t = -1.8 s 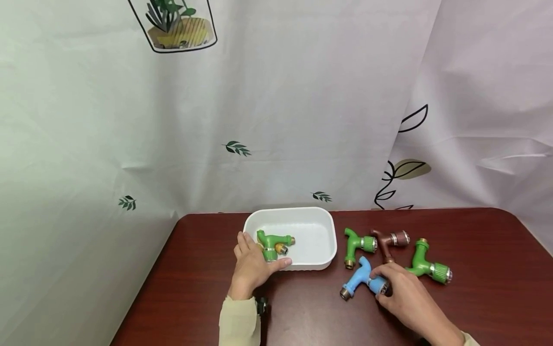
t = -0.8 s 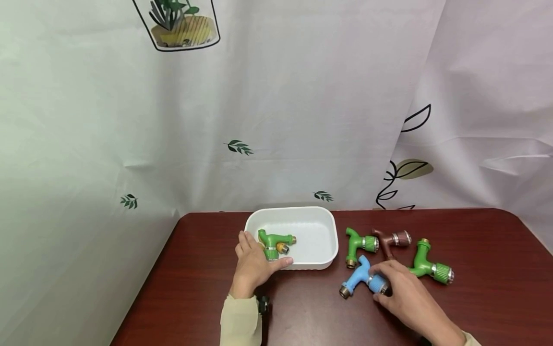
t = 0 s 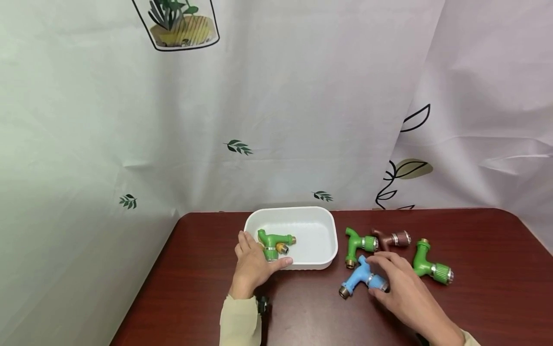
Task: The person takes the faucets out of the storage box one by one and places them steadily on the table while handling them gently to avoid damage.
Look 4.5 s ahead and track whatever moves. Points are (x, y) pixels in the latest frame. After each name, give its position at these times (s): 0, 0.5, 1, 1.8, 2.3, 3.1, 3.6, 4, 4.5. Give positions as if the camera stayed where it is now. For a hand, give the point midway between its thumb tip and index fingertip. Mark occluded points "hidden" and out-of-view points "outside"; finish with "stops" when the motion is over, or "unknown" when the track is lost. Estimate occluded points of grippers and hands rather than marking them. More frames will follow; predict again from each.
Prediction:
right hand: (367, 280) (352, 266) (327, 259) (296, 248) (288, 243) (285, 246) (283, 247) (284, 250) (284, 252)

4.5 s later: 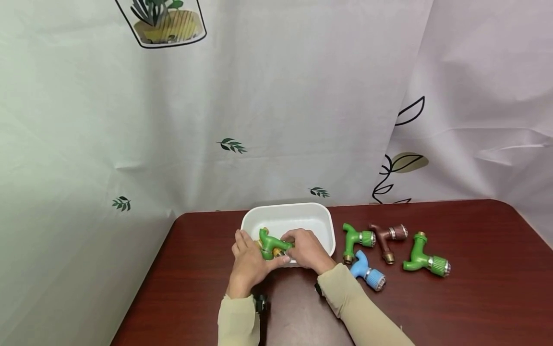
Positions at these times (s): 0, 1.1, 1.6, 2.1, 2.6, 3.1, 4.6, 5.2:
long green faucet: (271, 243) (272, 239) (273, 235) (276, 233) (280, 234) (288, 231) (324, 232) (341, 239)
right hand: (281, 250) (281, 242) (283, 238) (287, 236) (291, 237) (300, 236) (338, 238) (357, 248)

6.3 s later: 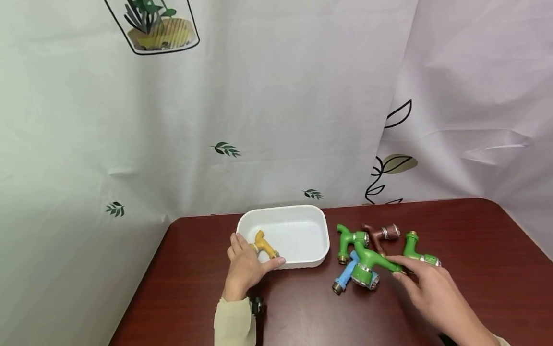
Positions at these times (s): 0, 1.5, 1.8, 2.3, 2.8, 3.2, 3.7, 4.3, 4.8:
long green faucet: (370, 259) (393, 279) (391, 279) (391, 282) (391, 284) (390, 284) (391, 285) stops
right hand: (389, 268) (414, 291) (415, 293) (413, 298) (412, 303) (412, 306) (412, 308) (409, 302) (413, 288)

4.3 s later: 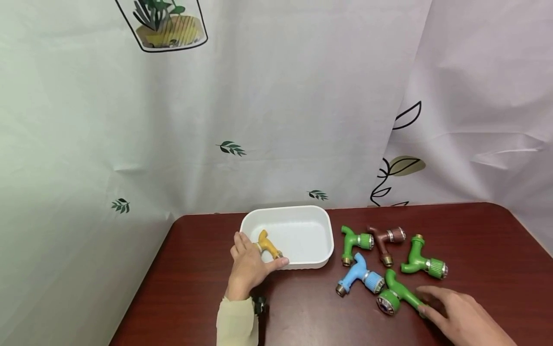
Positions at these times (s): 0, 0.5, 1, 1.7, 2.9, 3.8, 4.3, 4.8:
right hand: (414, 307) (418, 293) (398, 276) (355, 251) (303, 244) (280, 249) (273, 254) (272, 261)

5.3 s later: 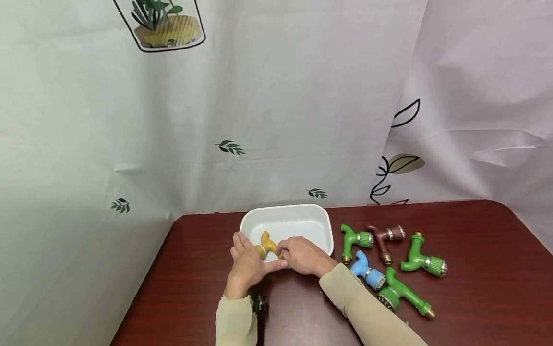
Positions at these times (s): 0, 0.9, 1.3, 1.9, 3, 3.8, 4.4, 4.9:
yellow faucet: (268, 244) (272, 246) (273, 242) (273, 237) (278, 231) (285, 230) (291, 231) (298, 231)
right hand: (276, 256) (280, 260) (279, 256) (278, 251) (283, 247) (289, 249) (298, 252) (305, 253)

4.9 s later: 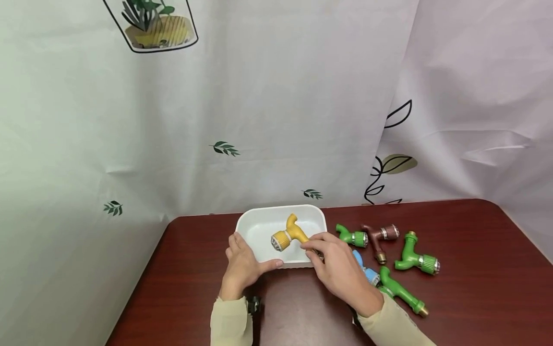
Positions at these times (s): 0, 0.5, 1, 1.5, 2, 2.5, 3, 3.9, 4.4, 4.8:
yellow faucet: (293, 232) (302, 232) (312, 235) (323, 238) (336, 241) (348, 246) (360, 251) (391, 259) (408, 267) (420, 274)
right hand: (300, 253) (311, 256) (321, 259) (333, 263) (347, 267) (360, 274) (372, 279) (404, 289) (425, 300) (437, 308)

